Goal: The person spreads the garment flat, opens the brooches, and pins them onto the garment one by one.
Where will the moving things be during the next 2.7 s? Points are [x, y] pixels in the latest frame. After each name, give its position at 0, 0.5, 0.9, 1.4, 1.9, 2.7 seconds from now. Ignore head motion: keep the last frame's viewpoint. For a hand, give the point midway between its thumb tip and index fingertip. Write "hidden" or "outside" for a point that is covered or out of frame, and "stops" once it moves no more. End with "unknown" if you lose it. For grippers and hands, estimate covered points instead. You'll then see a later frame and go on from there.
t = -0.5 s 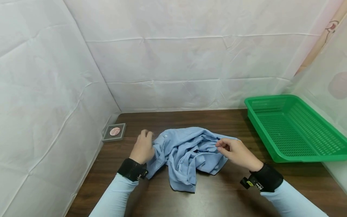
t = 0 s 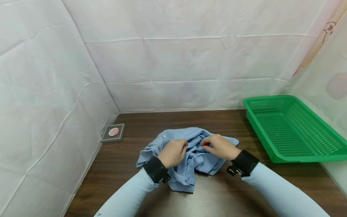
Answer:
light blue button-up shirt: [192, 152] [188, 155] [186, 156] [185, 156] [187, 158] [194, 161]
left hand: [186, 148] [180, 165] [180, 177] [179, 177] [173, 168] [161, 141]
right hand: [201, 148] [195, 149] [192, 150] [191, 148] [196, 137] [203, 123]

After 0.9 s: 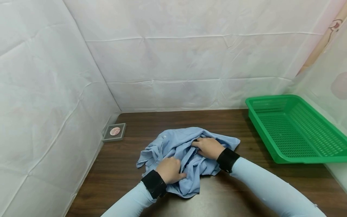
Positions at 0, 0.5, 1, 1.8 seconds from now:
light blue button-up shirt: [188, 156] [186, 156] [188, 158] [196, 161]
left hand: [181, 177] [180, 177] [174, 168] [162, 140]
right hand: [193, 150] [192, 148] [198, 137] [204, 123]

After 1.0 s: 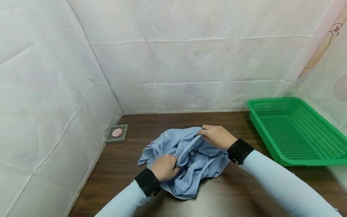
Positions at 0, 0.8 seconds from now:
light blue button-up shirt: [190, 159] [197, 162]
left hand: [176, 169] [164, 141]
right hand: [199, 138] [206, 124]

